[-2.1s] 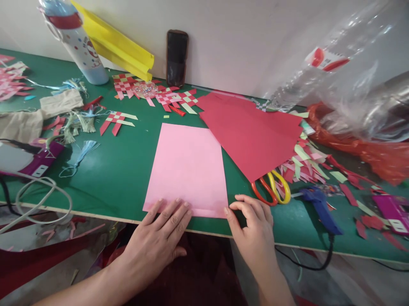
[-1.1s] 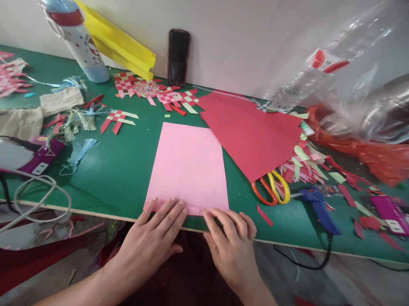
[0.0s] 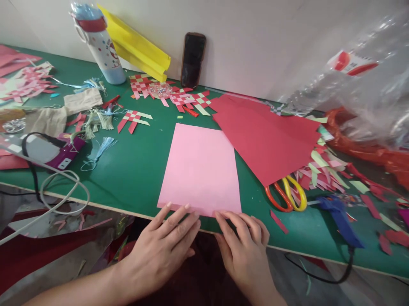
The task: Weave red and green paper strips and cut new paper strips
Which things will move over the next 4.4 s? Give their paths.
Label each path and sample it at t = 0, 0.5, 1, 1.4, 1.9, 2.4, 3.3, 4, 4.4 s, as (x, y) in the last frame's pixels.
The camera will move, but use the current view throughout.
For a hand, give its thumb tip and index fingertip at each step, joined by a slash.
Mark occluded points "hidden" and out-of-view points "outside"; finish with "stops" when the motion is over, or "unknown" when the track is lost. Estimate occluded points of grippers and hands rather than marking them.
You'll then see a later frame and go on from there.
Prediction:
left hand: (190, 244)/(198, 223) (195, 245)/(201, 215) (196, 245)/(201, 215) (196, 243)/(201, 215) (195, 242)/(200, 215) (193, 240)/(200, 215) (170, 232)/(176, 207) (188, 250)/(204, 232) (202, 250)/(207, 219)
right hand: (220, 229)/(215, 214) (227, 233)/(223, 217) (244, 221)/(240, 214) (233, 213)/(240, 222) (244, 216)/(243, 209) (210, 230)/(206, 214) (238, 233)/(234, 217) stops

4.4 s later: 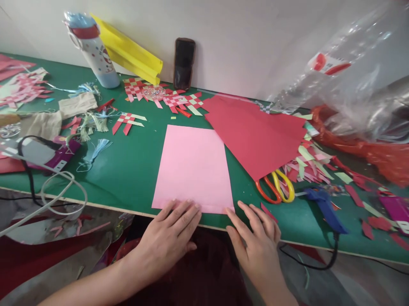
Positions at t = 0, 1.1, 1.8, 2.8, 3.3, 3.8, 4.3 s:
pink paper sheet: (194, 168) (194, 168) (194, 168) (200, 175) (201, 176) (199, 170) (197, 168)
left hand: (197, 243)/(201, 213) (169, 231)/(177, 210) (182, 220)/(190, 207) (169, 216)/(177, 212) (174, 212)/(177, 208) (165, 209)/(172, 209) (170, 202)/(169, 205)
right hand: (231, 226)/(227, 211) (225, 229)/(224, 209) (221, 224)/(219, 209) (220, 225)/(213, 221) (219, 226)/(215, 219) (222, 218)/(217, 217) (224, 212)/(222, 217)

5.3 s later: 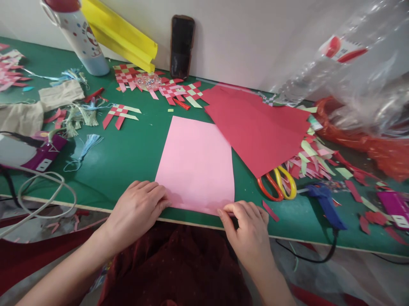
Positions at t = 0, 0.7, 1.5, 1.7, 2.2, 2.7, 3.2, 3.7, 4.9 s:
left hand: (168, 198)/(163, 203) (163, 197)/(160, 202) (154, 196)/(161, 197) (168, 211)/(185, 201) (194, 245)/(197, 207) (194, 243)/(198, 206) (193, 243)/(199, 206) (167, 231)/(174, 200) (170, 232)/(172, 202)
right hand: (223, 208)/(225, 215) (222, 208)/(226, 214) (222, 209)/(227, 212) (221, 208)/(227, 212) (223, 208)/(227, 213) (245, 216)/(242, 208) (206, 223)/(200, 208) (206, 222)/(200, 207) (196, 223)/(192, 205)

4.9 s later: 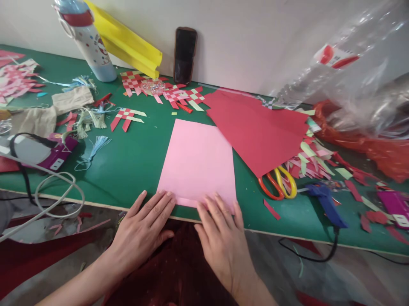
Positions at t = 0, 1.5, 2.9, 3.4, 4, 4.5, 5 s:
left hand: (174, 229)/(176, 201) (163, 201)/(162, 205) (165, 204)/(178, 197) (196, 240)/(199, 207) stops
right hand: (199, 220)/(196, 203) (220, 212)/(220, 214) (217, 206)/(222, 209) (218, 206)/(221, 207) (217, 206)/(222, 197) (250, 215)/(247, 202) (218, 207)/(222, 211)

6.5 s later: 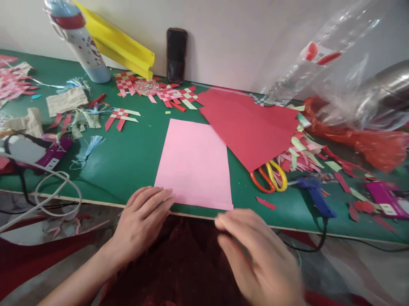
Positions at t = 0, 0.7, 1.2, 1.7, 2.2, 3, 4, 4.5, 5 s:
left hand: (162, 207)/(174, 199) (165, 210)/(175, 209) (169, 201)/(170, 206) (167, 196)/(167, 202) (166, 194)/(163, 199) (169, 204)/(187, 203) (157, 208)/(174, 202) (162, 215)/(176, 208) (167, 201)/(173, 203)

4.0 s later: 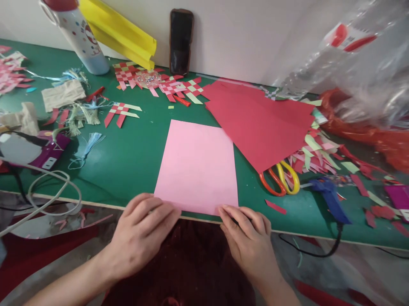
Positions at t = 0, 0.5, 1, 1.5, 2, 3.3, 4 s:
left hand: (160, 213)/(178, 207) (166, 220)/(179, 212) (171, 206)/(177, 207) (169, 197)/(176, 193) (157, 200)/(171, 198) (172, 226)/(178, 204) (156, 223)/(166, 202)
right hand: (226, 221)/(217, 210) (229, 225)/(223, 217) (231, 215)/(226, 212) (230, 209)/(229, 208) (230, 208)/(229, 210) (183, 231)/(189, 202) (217, 233)/(230, 205)

